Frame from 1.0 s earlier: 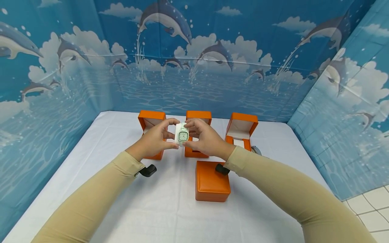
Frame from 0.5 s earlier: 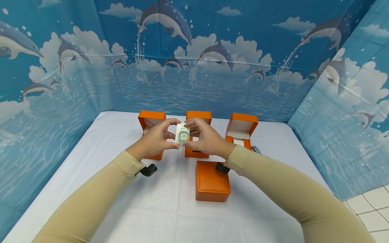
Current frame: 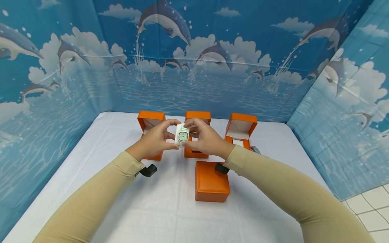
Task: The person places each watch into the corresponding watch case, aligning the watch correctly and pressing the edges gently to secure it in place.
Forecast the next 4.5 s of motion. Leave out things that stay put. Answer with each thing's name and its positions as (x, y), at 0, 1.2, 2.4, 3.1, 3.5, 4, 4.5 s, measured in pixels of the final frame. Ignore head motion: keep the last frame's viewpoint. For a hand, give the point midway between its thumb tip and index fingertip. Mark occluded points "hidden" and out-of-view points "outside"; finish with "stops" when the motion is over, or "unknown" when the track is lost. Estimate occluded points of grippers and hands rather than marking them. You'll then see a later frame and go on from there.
pale green watch on white cushion: (182, 136) (182, 136) (180, 137) (172, 135) (164, 135) (153, 135) (147, 139)
left hand: (187, 135) (187, 135) (185, 136) (175, 135) (169, 135) (159, 135) (153, 138)
right hand: (190, 136) (188, 135) (186, 136) (181, 135) (173, 137) (163, 138) (159, 145)

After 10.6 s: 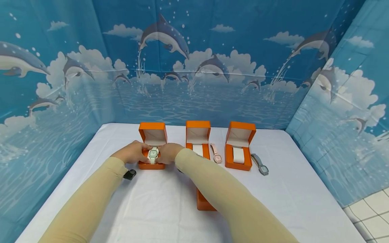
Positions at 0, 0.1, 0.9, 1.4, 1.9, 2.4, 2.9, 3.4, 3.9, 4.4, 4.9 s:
left hand: (158, 155) (158, 155) (158, 155) (158, 154) (148, 135) (149, 122) (150, 124) (150, 125) (151, 126) stops
right hand: (161, 156) (161, 156) (162, 157) (164, 154) (171, 145) (169, 123) (167, 125) (167, 125) (167, 126) stops

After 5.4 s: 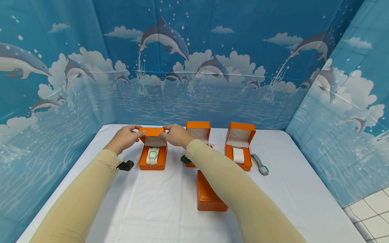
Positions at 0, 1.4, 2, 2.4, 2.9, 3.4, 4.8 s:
left hand: (151, 130) (150, 137) (151, 139) (150, 140) (151, 139) (150, 141) (150, 146)
right hand: (167, 130) (165, 139) (165, 141) (164, 140) (164, 139) (164, 142) (164, 148)

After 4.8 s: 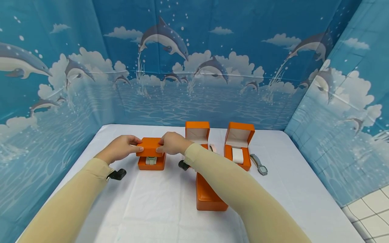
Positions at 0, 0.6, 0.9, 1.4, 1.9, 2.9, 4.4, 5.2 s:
pink watch: (213, 148) (213, 148) (213, 148) (213, 148) (213, 148) (213, 148) (219, 155) (219, 155)
left hand: (149, 146) (149, 151) (149, 154) (150, 156) (164, 144) (198, 150) (202, 151) (202, 151)
right hand: (164, 148) (164, 153) (165, 156) (166, 154) (187, 141) (222, 154) (223, 161) (223, 161)

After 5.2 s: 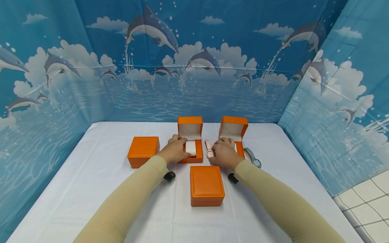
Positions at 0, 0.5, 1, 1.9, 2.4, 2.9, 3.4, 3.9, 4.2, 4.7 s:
white watch cushion: (190, 148) (190, 148) (190, 148) (191, 147) (190, 145) (190, 144) (190, 142) (193, 141) (195, 141) (197, 141)
pink watch: (210, 153) (210, 153) (210, 152) (211, 151) (212, 150) (212, 149) (212, 146) (211, 143) (209, 143) (206, 142)
left hand: (196, 147) (196, 147) (196, 147) (197, 146) (196, 144) (195, 143) (196, 142) (199, 141) (201, 140) (202, 140)
right hand: (216, 157) (216, 157) (216, 155) (216, 154) (216, 153) (217, 150) (219, 148) (218, 145) (216, 144) (213, 143)

